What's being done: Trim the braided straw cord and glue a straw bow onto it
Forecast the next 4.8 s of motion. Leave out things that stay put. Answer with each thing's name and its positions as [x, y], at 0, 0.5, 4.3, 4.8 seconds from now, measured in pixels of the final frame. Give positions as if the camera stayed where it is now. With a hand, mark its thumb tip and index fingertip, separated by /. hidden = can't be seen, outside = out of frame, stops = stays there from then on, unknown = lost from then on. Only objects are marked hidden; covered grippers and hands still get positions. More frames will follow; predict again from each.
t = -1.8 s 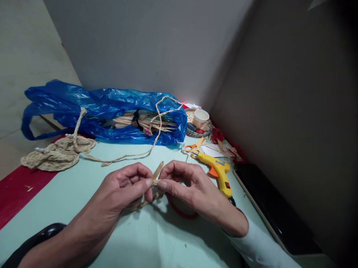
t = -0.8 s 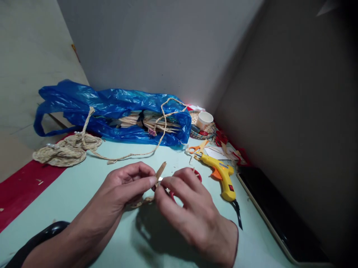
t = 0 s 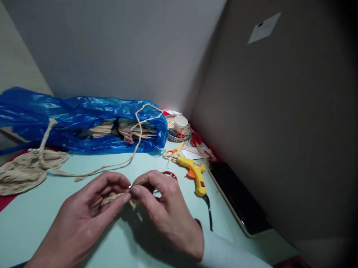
short braided straw cord: [124, 197] [139, 190] [95, 163] [96, 163]
left hand: [137, 198]/[127, 188] [140, 186]/[138, 187] [116, 154]/[116, 159] [117, 156]/[114, 160]
right hand: [133, 187]/[131, 197] [144, 173]/[138, 185] unknown

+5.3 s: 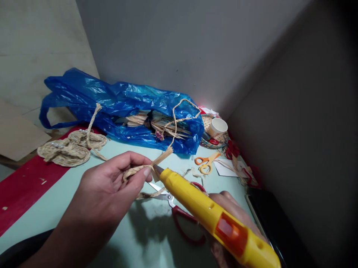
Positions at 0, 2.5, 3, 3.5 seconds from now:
yellow hot glue gun: [213, 214] [186, 210] [209, 203] [203, 201]
right hand: [204, 222]/[199, 206] [210, 242]/[188, 217] [205, 241]/[189, 205] [211, 241]/[185, 211]

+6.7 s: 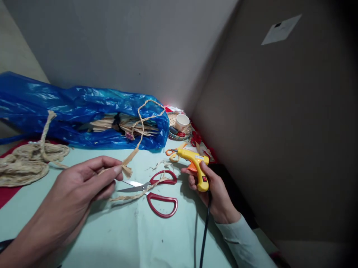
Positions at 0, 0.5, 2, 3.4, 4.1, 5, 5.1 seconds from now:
short braided straw cord: [123, 170] [110, 205] [141, 183] [144, 187] [141, 186] [141, 181] [141, 181]
yellow hot glue gun: [196, 162] [194, 168] [190, 173] stops
left hand: [125, 167]/[123, 168] [129, 171]/[126, 175] [143, 179]/[139, 188] [145, 183]/[142, 190] [145, 181]/[138, 190] [143, 177]/[139, 181] [142, 179]/[139, 182]
right hand: [200, 160]/[186, 171] [191, 169]/[197, 186] [148, 178]/[152, 185] [145, 184]/[149, 171] [142, 180]/[145, 189] [143, 184]/[143, 192] [142, 186]/[143, 195]

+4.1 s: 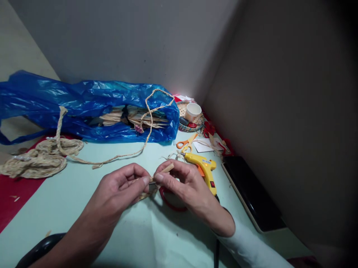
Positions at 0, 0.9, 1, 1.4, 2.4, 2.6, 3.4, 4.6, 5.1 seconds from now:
short braided straw cord: [152, 181] [152, 175] [152, 175] [134, 185] [155, 180] [157, 175] [145, 155] hidden [106, 190]
red-handled scissors: [164, 194] [164, 194] [164, 194] [164, 194] [164, 194] [164, 194] [164, 194] [159, 185] [155, 189]
left hand: [157, 175]/[150, 185] [154, 171]/[151, 175] [154, 173]/[151, 176] [152, 175]/[147, 181] [154, 174]/[154, 184] [151, 168]/[145, 187] [144, 152]/[146, 154] unknown
right hand: [154, 175]/[157, 183] [155, 178]/[156, 187] [154, 180]/[155, 190] [153, 188]/[153, 201] [162, 178]/[164, 185] [166, 171]/[168, 179] [210, 145]/[205, 149] [175, 198]/[170, 183] [168, 206]/[162, 193]

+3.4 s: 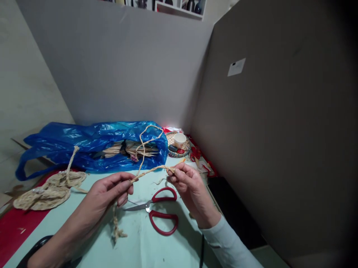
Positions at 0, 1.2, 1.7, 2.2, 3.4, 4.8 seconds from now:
short braided straw cord: [134, 179] hidden [105, 210] [93, 212] [112, 234] outside
red-handled scissors: [156, 208] [150, 210] [146, 213] [156, 195] [144, 217] [145, 213]
right hand: [175, 169]/[176, 172] [163, 221]/[158, 207] [155, 228]/[151, 216] [144, 221]/[150, 185] [137, 227]/[142, 226] [153, 209]/[152, 207]

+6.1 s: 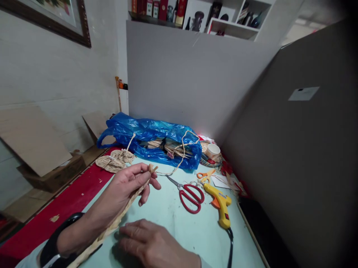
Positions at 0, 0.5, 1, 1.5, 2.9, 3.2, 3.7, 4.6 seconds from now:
short braided straw cord: [117, 220] [165, 208] [166, 203] [164, 205] [177, 201] [173, 201] [167, 200] [155, 200]
left hand: [156, 171]/[156, 178] [189, 179]/[190, 190] [187, 182]/[188, 194] [186, 187]/[189, 188] [186, 183]/[184, 187] [182, 182]/[178, 190] [180, 181]/[174, 185] [164, 173]/[161, 173]
right hand: [125, 257]/[116, 253] [190, 179]/[191, 183] [191, 180]/[191, 180] [188, 181]/[188, 177] [188, 181]/[192, 176] [186, 181]/[191, 175] [188, 197]/[178, 195] [218, 205]/[225, 209]

